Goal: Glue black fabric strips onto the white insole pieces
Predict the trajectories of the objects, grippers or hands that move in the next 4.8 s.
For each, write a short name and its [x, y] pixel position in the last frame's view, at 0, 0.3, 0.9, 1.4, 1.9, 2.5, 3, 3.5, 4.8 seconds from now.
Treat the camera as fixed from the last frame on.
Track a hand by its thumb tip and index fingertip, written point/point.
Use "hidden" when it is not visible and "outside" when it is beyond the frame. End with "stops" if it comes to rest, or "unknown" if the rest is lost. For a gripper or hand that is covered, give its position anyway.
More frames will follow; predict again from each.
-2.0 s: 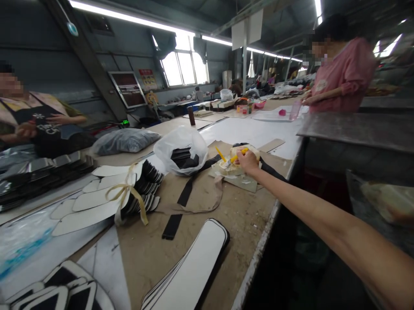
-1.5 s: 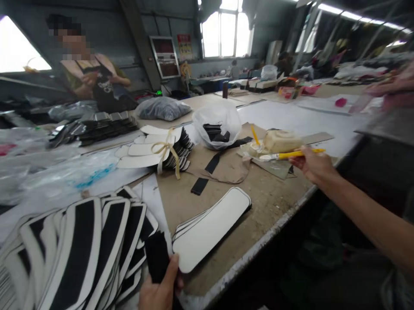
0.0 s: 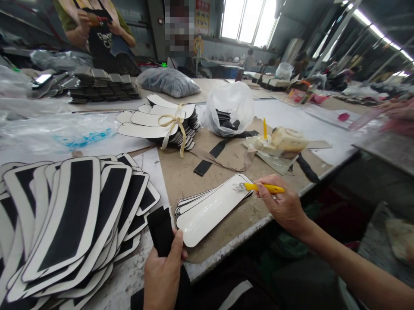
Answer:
yellow-handled glue brush: [258, 188] [266, 187] [257, 219] [279, 214] [264, 238] [273, 239] [281, 195] hidden [210, 210]
bunch of black fabric strips: [161, 232] [162, 233] [161, 233] [155, 251] [228, 239] [234, 241] [179, 278] [162, 234] [160, 223]
black fabric strip: hidden hidden hidden hidden hidden [248, 217] [275, 193] hidden [207, 222]
left hand: [183, 231]/[179, 236] [183, 230]/[179, 237] [184, 229]/[179, 236] [186, 243]/[186, 248] [250, 238]/[256, 251] [253, 240]/[256, 247] [203, 268]/[206, 273] [183, 233]/[178, 235] [179, 222]/[172, 236]
right hand: [261, 186]/[257, 186] [266, 188]/[261, 184] [256, 220]/[248, 214] [280, 214]/[271, 217] [240, 231]/[242, 237] [252, 220]/[252, 220] [272, 180]/[271, 183] unknown

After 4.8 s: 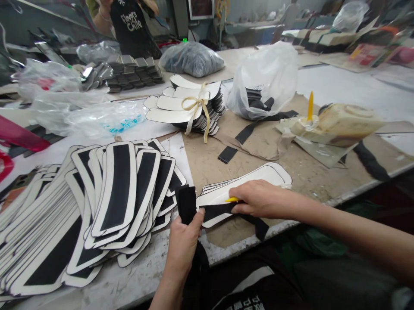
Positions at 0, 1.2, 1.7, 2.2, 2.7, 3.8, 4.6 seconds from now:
yellow-handled glue brush: [235, 200] [282, 176] [296, 176] [326, 169] [337, 199] [329, 207] [328, 209]
bunch of black fabric strips: [186, 206] [183, 213] [174, 222] [175, 227] [176, 232] [180, 239] [182, 240]
white insole piece: [241, 195] [234, 197] [232, 205] [240, 210] [252, 221] [255, 225] [257, 224]
black fabric strip: [233, 212] [231, 200] [230, 206] [239, 209] [247, 218] [251, 223] [252, 222]
left hand: [204, 208]/[198, 219] [204, 213]/[198, 220] [202, 220]/[191, 226] unknown
right hand: [234, 208]/[237, 205] [254, 180]/[260, 178] [261, 177]/[269, 175] [303, 161]/[307, 172] [300, 186]/[309, 195] [295, 198]/[315, 206] [300, 200]/[311, 210]

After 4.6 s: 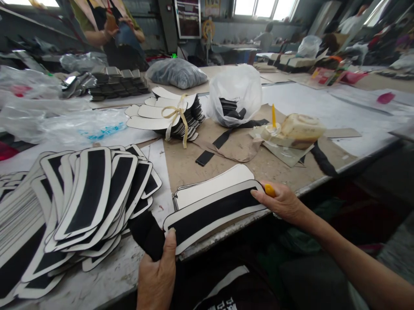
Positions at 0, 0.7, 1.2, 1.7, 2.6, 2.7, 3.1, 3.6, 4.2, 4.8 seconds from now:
yellow-handled glue brush: [274, 197] [268, 196] [270, 199] [268, 205] [259, 213] [258, 209] [251, 206] [249, 206] [254, 208] [251, 213]
bunch of black fabric strips: [148, 236] [140, 235] [130, 238] [128, 248] [128, 244] [125, 246] [113, 252] [109, 251] [122, 245] [126, 246]
white insole piece: [215, 214] [206, 215] [208, 216] [219, 213] [216, 212] [211, 212] [200, 217] [192, 222] [206, 215] [206, 217]
black fabric strip: [215, 214] [206, 215] [208, 216] [219, 213] [216, 212] [211, 212] [200, 217] [192, 222] [206, 215] [206, 217]
left hand: [173, 229]/[171, 232] [167, 228]/[163, 243] [161, 229]/[158, 233] [159, 238]/[158, 238] [155, 238]/[156, 235] unknown
right hand: [254, 192]/[263, 200] [246, 191]/[258, 198] [249, 188]/[255, 196] [249, 189]/[254, 189] [245, 188]/[255, 196] [242, 189]/[252, 196] [234, 191]/[245, 198] [227, 197]/[240, 201] [238, 191]/[249, 196] [235, 189]/[248, 196]

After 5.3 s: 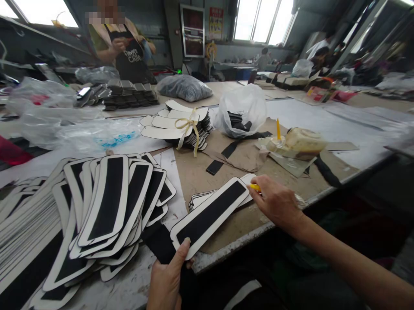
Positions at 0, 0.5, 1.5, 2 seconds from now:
yellow-handled glue brush: [272, 193] [242, 186] [305, 153] [290, 165]
white insole piece: [211, 216] [207, 228] [115, 198] [115, 198]
black fabric strip: [211, 216] [207, 228] [115, 198] [115, 198]
left hand: [193, 237]/[186, 241] [194, 245]/[187, 244] unknown
right hand: [249, 187]/[251, 187] [223, 188]/[219, 187] [302, 141]/[294, 146] [306, 148]/[299, 155]

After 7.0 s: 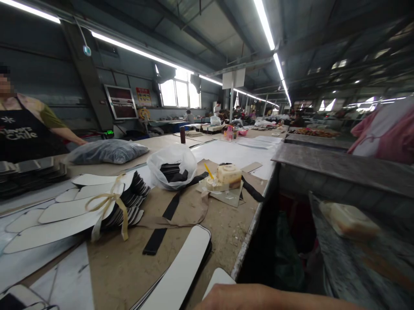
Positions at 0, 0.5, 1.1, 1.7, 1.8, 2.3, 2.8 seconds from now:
yellow-handled glue brush: [198, 305] outside outside outside outside [224, 284] [223, 286]

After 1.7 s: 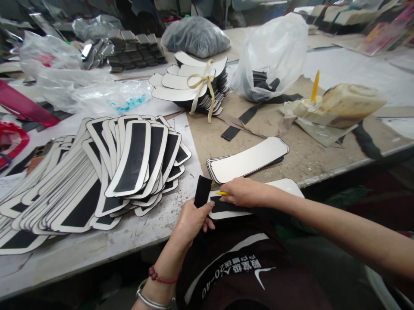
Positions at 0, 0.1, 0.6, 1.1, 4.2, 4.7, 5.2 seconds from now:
yellow-handled glue brush: [224, 194] [225, 193] [289, 184] [282, 185] hidden hidden [304, 147]
bunch of black fabric strips: [202, 193] [205, 192] [203, 194] [204, 195] [93, 193] [72, 205] [148, 194]
white insole piece: [256, 198] [257, 198] [248, 200] [245, 202] [131, 153] [132, 158] [132, 158]
black fabric strip: [249, 205] [251, 205] [246, 200] [245, 202] [131, 153] [132, 158] [132, 158]
left hand: [216, 202]/[211, 206] [216, 202]/[212, 205] [217, 202]/[211, 209] [219, 202]/[211, 214] [107, 198]/[109, 196] [101, 198]/[103, 189] [184, 186]/[180, 190]
right hand: [222, 200]/[225, 200] [225, 202]/[228, 200] [278, 185]/[284, 191] [273, 186]/[277, 188] unknown

